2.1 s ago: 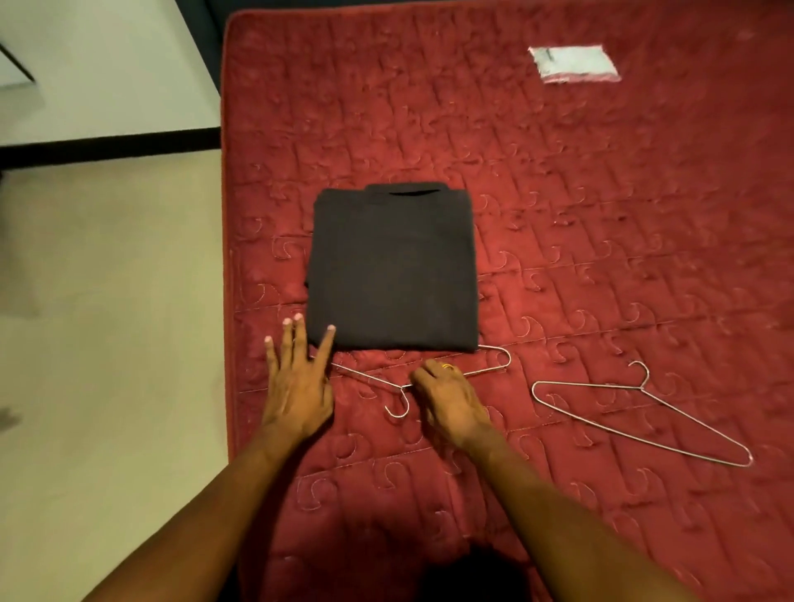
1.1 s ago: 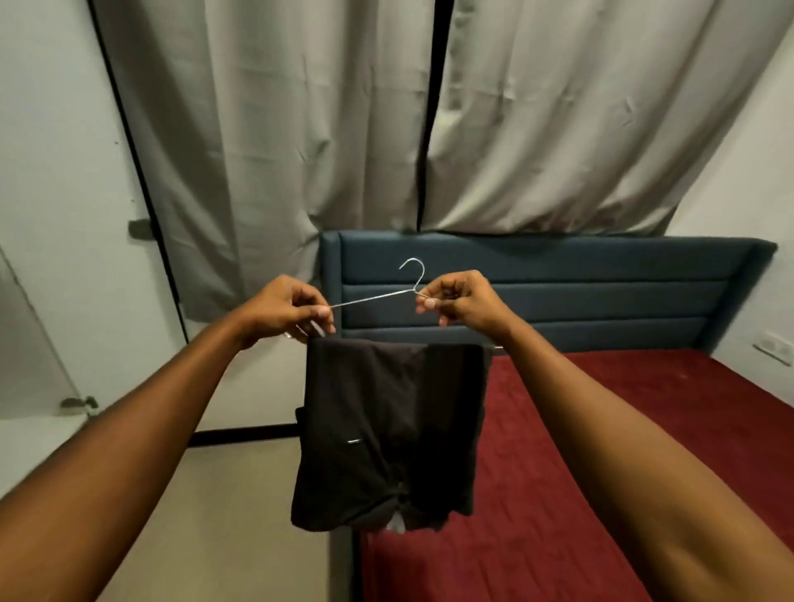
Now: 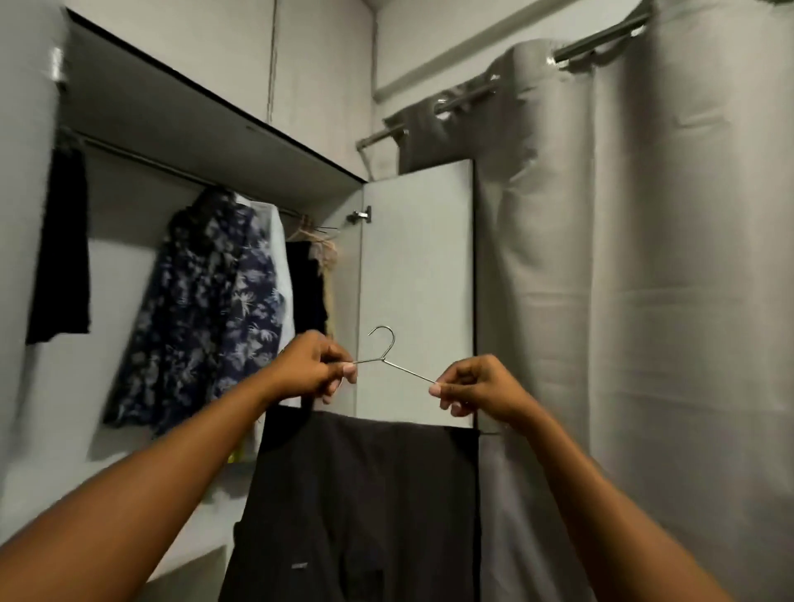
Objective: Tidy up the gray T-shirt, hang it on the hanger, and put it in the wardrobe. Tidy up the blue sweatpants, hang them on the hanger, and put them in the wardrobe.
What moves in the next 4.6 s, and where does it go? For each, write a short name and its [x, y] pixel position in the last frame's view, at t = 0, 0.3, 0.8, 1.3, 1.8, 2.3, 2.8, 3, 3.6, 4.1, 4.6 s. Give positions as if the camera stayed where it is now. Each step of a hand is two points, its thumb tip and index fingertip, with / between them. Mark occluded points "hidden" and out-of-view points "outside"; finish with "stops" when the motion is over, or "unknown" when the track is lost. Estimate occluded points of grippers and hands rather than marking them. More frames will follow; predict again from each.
dark gray garment: [360, 509] [284, 424] [189, 348] [163, 275] [141, 265] [105, 287] [112, 241] [112, 241] hidden hidden hidden
silver wire hanger: [378, 385] [292, 326] [206, 264] [171, 201] [137, 201] [107, 188] [127, 197] [127, 197] hidden hidden hidden
left hand: [348, 370]/[347, 383] [263, 315]/[262, 324] [169, 256]/[155, 236] [134, 236]/[121, 212] [133, 234]/[111, 206] [122, 225]/[112, 204] [147, 289]/[140, 276] [205, 355]/[200, 349] [417, 584]/[404, 551] outside unknown
right hand: [431, 391]/[439, 395] [356, 331]/[351, 335] [245, 259]/[241, 263] [199, 175]/[204, 178] [149, 159]/[153, 156] [103, 147]/[100, 155] [192, 265]/[201, 276] [248, 348]/[257, 348] outside/[486, 576] outside unknown

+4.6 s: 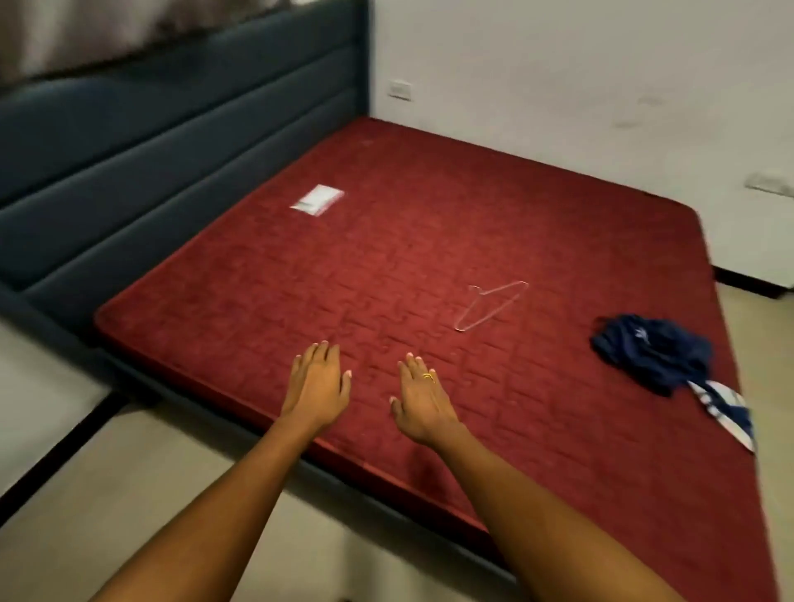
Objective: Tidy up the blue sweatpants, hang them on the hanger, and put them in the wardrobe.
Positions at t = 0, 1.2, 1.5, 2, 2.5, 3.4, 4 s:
blue sweatpants with white stripes: [664, 360] [679, 358] [712, 392] [612, 334] [389, 221] [272, 214] [332, 215]
left hand: [347, 369]/[333, 346] [587, 437]/[576, 425] [617, 415]/[602, 386] [484, 230]/[468, 247] outside outside outside
right hand: [394, 393]/[405, 357] [639, 395]/[638, 389] [617, 408]/[620, 404] [545, 234]/[570, 234] outside/[369, 48] outside outside

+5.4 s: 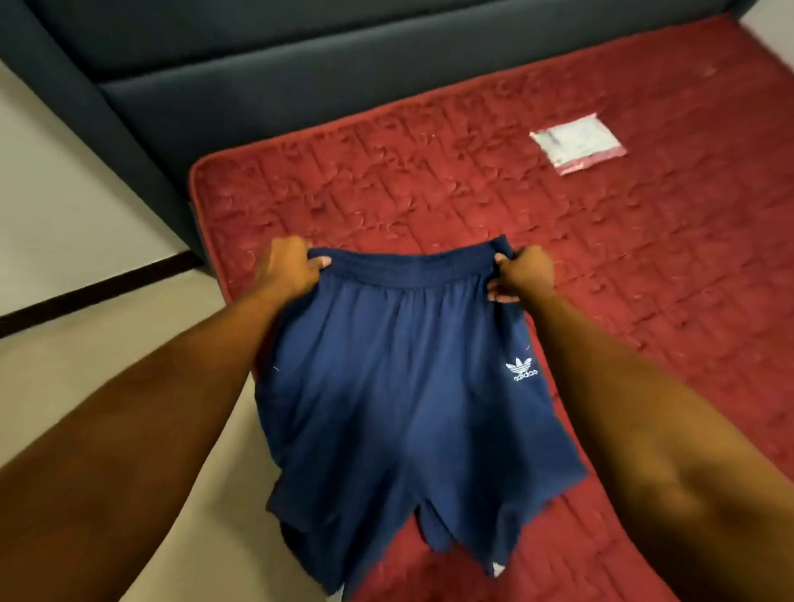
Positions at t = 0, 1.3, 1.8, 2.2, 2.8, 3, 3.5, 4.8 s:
blue sweatpants with white stripes: [409, 403] [432, 370] [461, 442] [475, 477] [488, 575] [485, 573] outside outside
left hand: [327, 259]/[306, 272] [341, 468]/[299, 445] [376, 525]/[373, 514] [350, 571]/[339, 543] outside outside outside outside
right hand: [498, 263]/[503, 283] [406, 380]/[408, 365] [505, 467]/[512, 451] [436, 595]/[443, 582] [487, 576]/[441, 553] outside outside outside

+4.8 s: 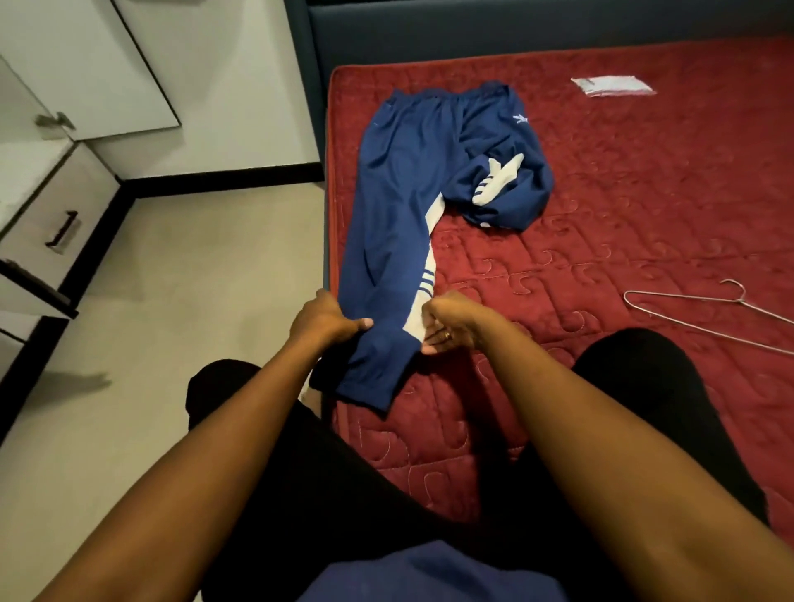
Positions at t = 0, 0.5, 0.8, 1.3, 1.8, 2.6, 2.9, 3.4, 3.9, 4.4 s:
blue sweatpants with white stripes: [416, 217] [417, 220] [429, 202] [438, 167] [460, 163] [414, 147] [401, 152] [401, 147] [418, 167] [423, 149]
left hand: [376, 318]/[334, 311] [343, 334]/[328, 332] [438, 246]/[417, 251] [479, 179]/[483, 178] [434, 126]/[426, 112] [377, 117]/[382, 111] [392, 123]/[383, 129] [371, 118]/[369, 118] [420, 163]/[441, 137] [406, 135]/[416, 128]
right hand: [430, 325]/[421, 328] [425, 323]/[435, 335] [501, 229]/[513, 241] [517, 138]/[529, 154] [522, 113]/[533, 128] [396, 115]/[404, 115] [386, 87]/[401, 100] [380, 82]/[386, 94] [477, 137]/[486, 157] [523, 172]/[532, 167]

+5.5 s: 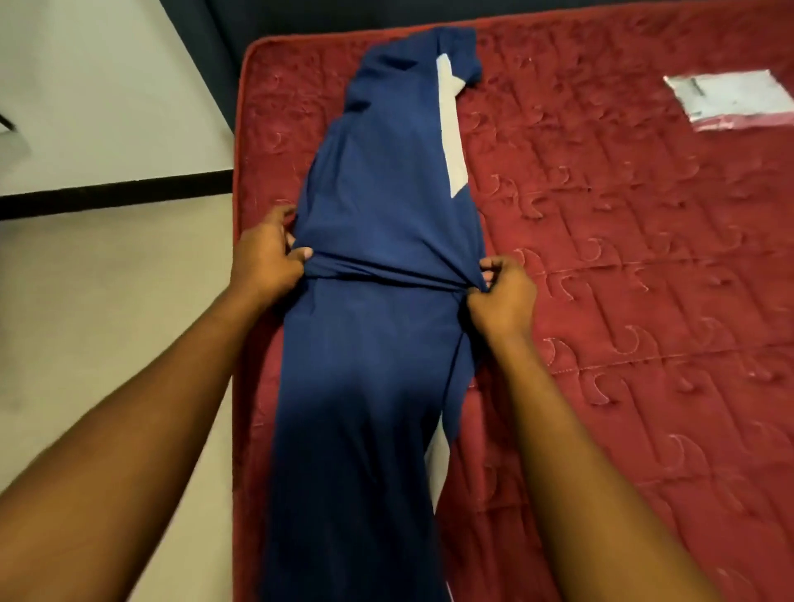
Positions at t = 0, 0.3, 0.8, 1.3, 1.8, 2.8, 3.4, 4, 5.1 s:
silver wire hanger: hidden outside outside outside outside outside outside outside [446, 582]
blue sweatpants with white stripes: [378, 304] [389, 353] [357, 482] [357, 482] [357, 482] [357, 482] [358, 506] [372, 428] [394, 288]
left hand: [303, 249]/[292, 210] [355, 338]/[350, 309] [642, 598]/[636, 550] outside outside outside outside outside [400, 451]/[373, 448]
right hand: [478, 295]/[483, 268] [486, 354]/[505, 316] [650, 582]/[631, 547] outside outside outside outside outside [501, 481]/[494, 482]

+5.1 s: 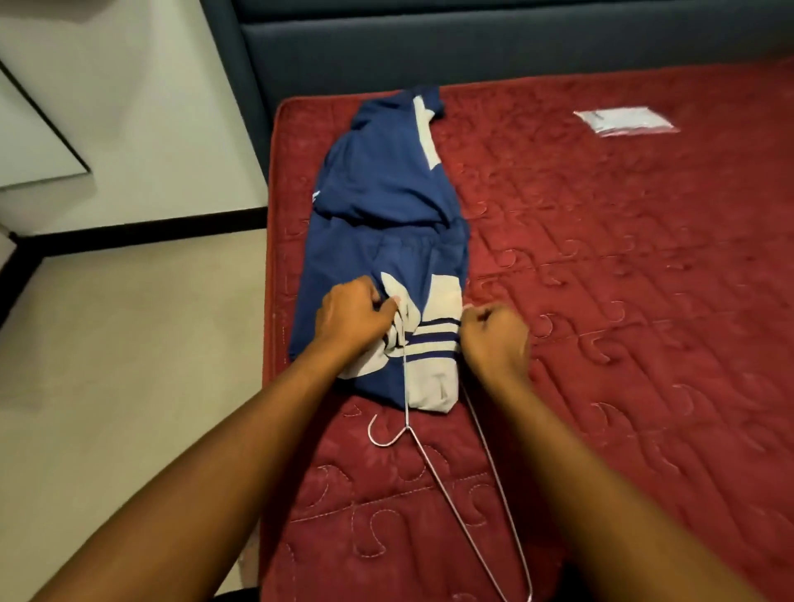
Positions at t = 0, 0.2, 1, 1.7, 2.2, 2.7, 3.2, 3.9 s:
silver wire hanger: [443, 434] [438, 433] [398, 410] [386, 446] [382, 428] [382, 428] [382, 428] [382, 406]
blue sweatpants with white stripes: [387, 254] [383, 250] [379, 255] [387, 269] [386, 289] [388, 274] [389, 268] [385, 238]
left hand: [397, 299]/[376, 305] [389, 329]/[370, 311] [283, 369]/[282, 367] [348, 273]/[340, 289] [360, 237]/[338, 233] [359, 199]/[354, 188] [345, 249]/[346, 249] [325, 340]/[302, 357]
right hand: [474, 312]/[471, 323] [458, 406]/[466, 399] [416, 371]/[421, 377] [432, 284]/[430, 277] [407, 248]/[417, 243] [394, 209]/[401, 193] [410, 270]/[400, 261] [456, 334]/[464, 356]

